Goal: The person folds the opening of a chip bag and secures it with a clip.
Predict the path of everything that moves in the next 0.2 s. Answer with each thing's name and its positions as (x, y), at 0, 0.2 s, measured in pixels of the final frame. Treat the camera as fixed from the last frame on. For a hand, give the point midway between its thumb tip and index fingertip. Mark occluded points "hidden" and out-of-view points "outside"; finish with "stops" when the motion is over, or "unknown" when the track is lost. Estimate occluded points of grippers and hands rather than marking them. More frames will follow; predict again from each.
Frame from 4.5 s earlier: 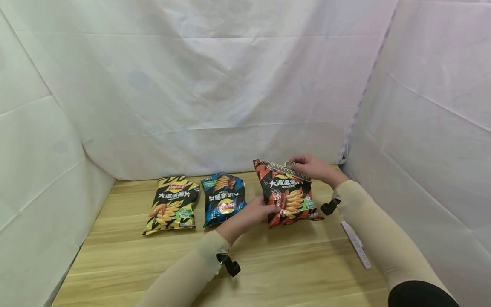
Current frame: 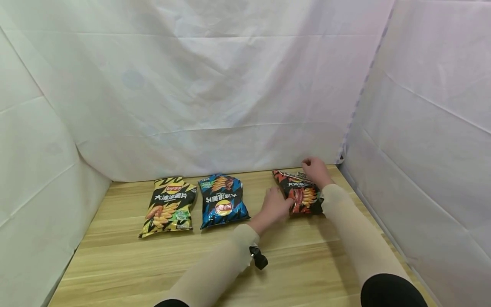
left hand: (286, 193) (276, 186)

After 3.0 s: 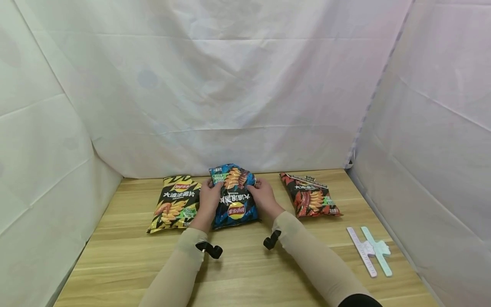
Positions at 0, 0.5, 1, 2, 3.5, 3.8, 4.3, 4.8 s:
blue and black chip bag: (234, 197) (237, 196) (240, 199) (246, 203) (248, 212) stops
left hand: (215, 180) (227, 175) (234, 185) (239, 191) (252, 199) (256, 200) (259, 200) (259, 197)
right hand: (250, 184) (254, 188) (262, 194) (269, 197) (270, 204) stops

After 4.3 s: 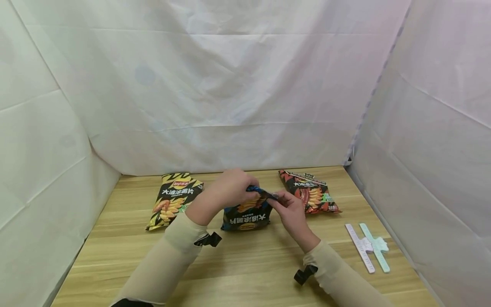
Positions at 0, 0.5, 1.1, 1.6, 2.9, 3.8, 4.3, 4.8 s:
left hand: (258, 198) (258, 194) (258, 196) (257, 197) (255, 194) (251, 194) stops

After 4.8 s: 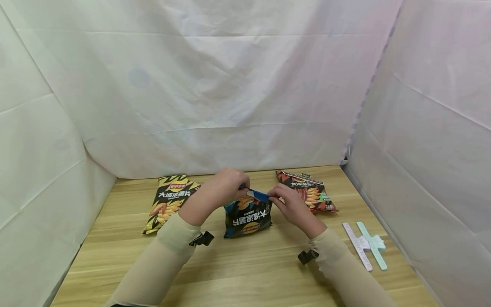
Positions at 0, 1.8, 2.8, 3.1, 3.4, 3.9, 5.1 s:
lilac bag clip: (358, 246) (358, 246) (351, 243) (336, 235) (325, 228) (306, 210) (276, 197)
right hand: (269, 200) (366, 244) (357, 238) (340, 231) (327, 225) (311, 209) (281, 196)

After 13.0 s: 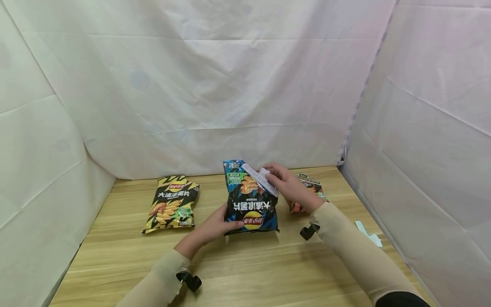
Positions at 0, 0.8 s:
blue and black chip bag: (251, 198) (254, 185)
lilac bag clip: (261, 179) (260, 164)
left hand: (243, 211) (245, 192)
right hand: (264, 172) (262, 158)

